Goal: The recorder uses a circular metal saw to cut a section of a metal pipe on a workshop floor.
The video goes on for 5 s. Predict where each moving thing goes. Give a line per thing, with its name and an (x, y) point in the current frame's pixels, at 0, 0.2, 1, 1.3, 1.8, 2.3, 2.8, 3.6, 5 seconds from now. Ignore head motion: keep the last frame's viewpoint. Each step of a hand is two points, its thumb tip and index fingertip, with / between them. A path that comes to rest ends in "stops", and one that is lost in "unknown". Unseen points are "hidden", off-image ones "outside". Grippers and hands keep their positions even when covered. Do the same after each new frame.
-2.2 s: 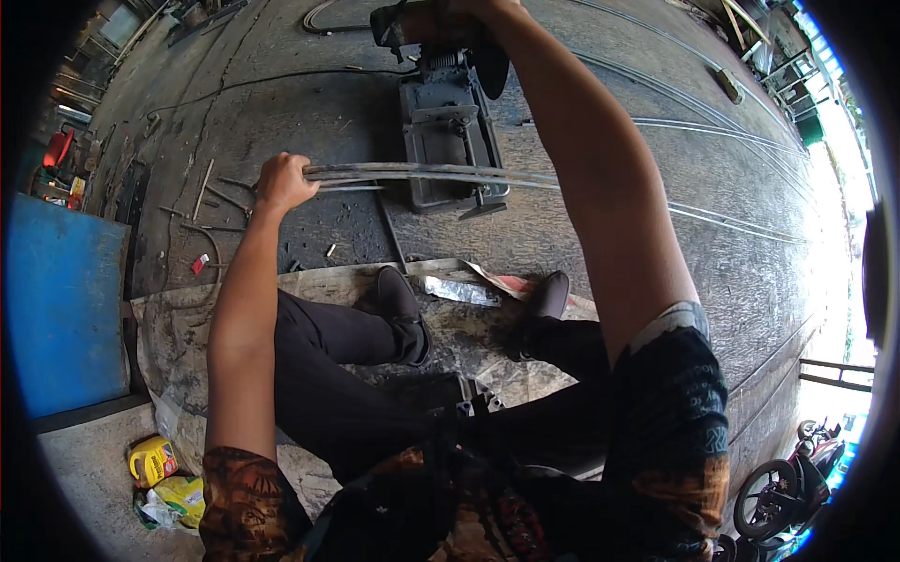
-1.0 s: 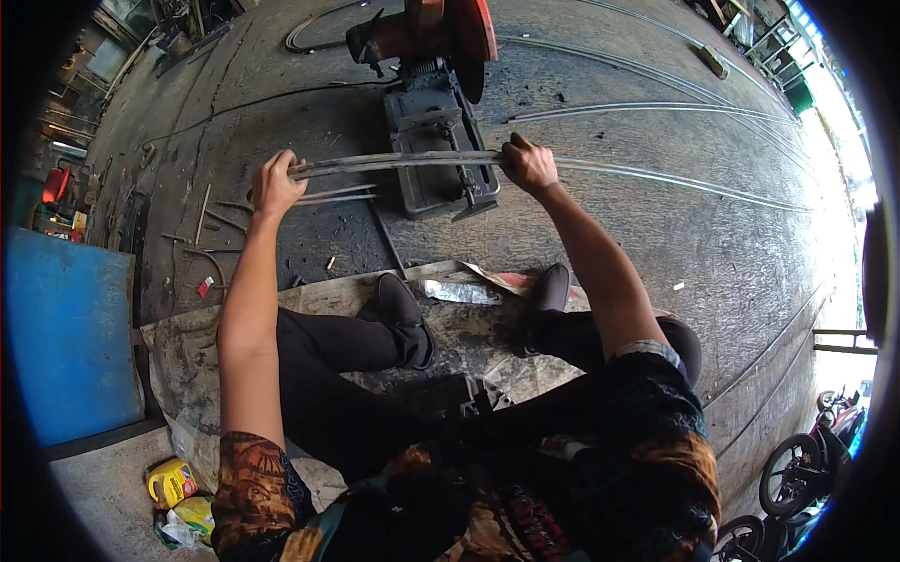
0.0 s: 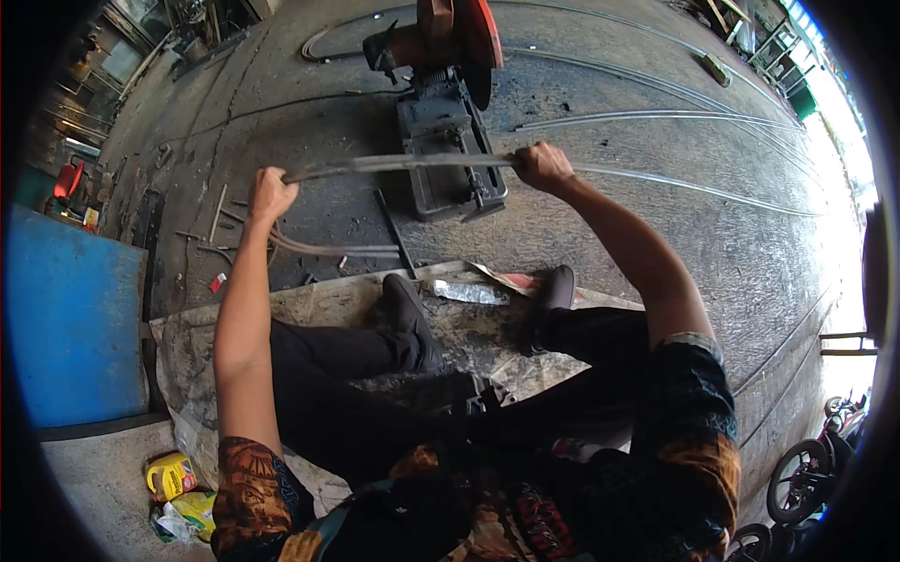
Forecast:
bundle of bent metal pipes: (457, 160) (451, 160) (456, 147) (451, 147) (446, 147) (450, 133) (450, 128) (447, 134) (470, 137)
left hand: (291, 179)/(284, 180) (297, 181)/(289, 187) (326, 159)/(319, 159) (331, 158)/(319, 155) (312, 172)/(302, 190) (330, 154)/(318, 175) (340, 145)/(326, 170) (346, 152)/(333, 175) (348, 159)/(342, 176)
right hand: (511, 159)/(517, 161) (514, 166)/(519, 167) (502, 150)/(508, 150) (495, 146)/(504, 149) (494, 145)/(502, 150) (512, 132)/(519, 134) (517, 127)/(524, 127) (518, 134)/(523, 132) (504, 137)/(516, 124)

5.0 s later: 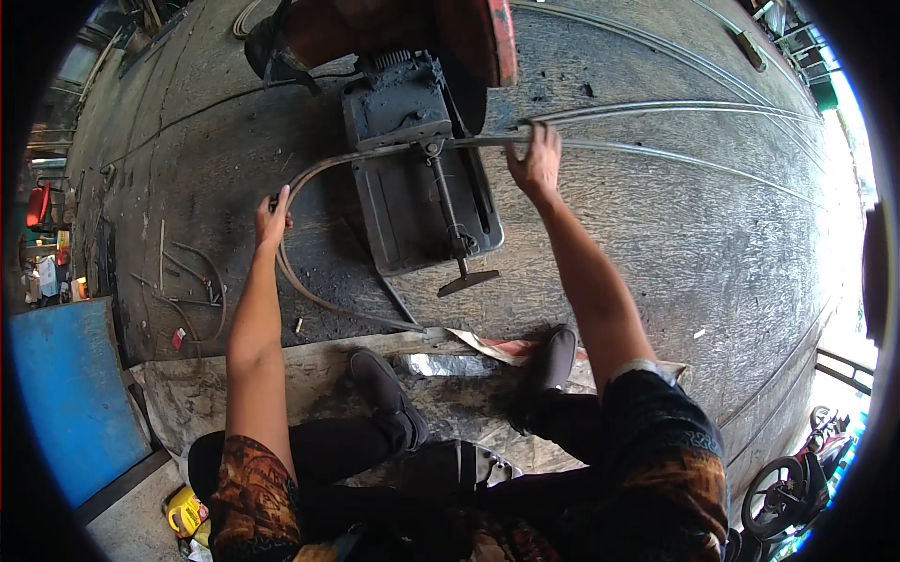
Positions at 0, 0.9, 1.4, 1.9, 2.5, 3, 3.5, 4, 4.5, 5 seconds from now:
bundle of bent metal pipes: (457, 142) (465, 137) (466, 132) (471, 132) (479, 131) (468, 134) (482, 142) (490, 154) (487, 171) (480, 167)
saw vise screw with T-handle: (468, 281) (468, 281) (468, 281) (468, 281) (468, 281) (468, 281) (467, 281) (472, 299) (471, 330) (462, 310)
left hand: (289, 184)/(288, 202) (287, 203)/(293, 226) (303, 201)/(311, 224) (316, 199)/(324, 223) (313, 198)/(321, 220) (308, 201)/(312, 215) (382, 245)/(360, 217) (431, 286)/(418, 251) (438, 313)/(427, 279) (437, 305)/(426, 271)
right hand: (507, 142)/(526, 122) (556, 125)/(551, 133) (572, 118)/(568, 127) (583, 117)/(578, 124) (577, 124)/(575, 129) (522, 165)/(529, 150) (486, 242)/(491, 218) (478, 280)/(485, 250) (480, 308)/(485, 281) (474, 294)/(474, 273)

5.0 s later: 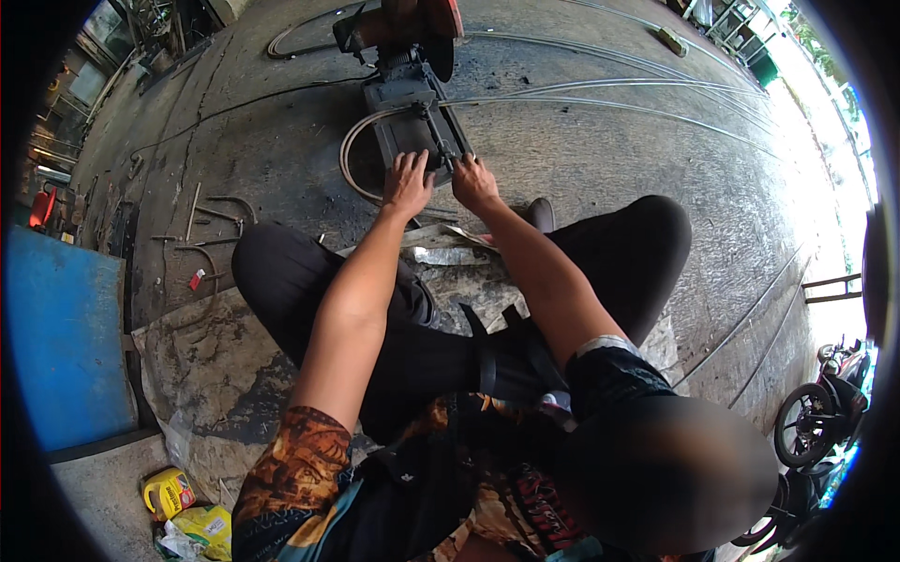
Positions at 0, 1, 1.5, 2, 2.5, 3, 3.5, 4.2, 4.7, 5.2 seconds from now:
bundle of bent metal pipes: (453, 103) (436, 109) (428, 112) (444, 102) stops
saw vise screw with T-handle: (450, 169) (449, 177) (437, 184) (447, 176) (445, 179) (458, 176) (450, 175) (452, 182) stops
right hand: (457, 174)/(455, 162) (447, 193)/(459, 173) (437, 192)/(455, 174) (443, 189)/(452, 171) (441, 186)/(453, 173) (470, 168)/(461, 175) (441, 184)/(457, 180) (457, 170)/(452, 183) (444, 184)/(463, 173) (458, 169)/(451, 180)

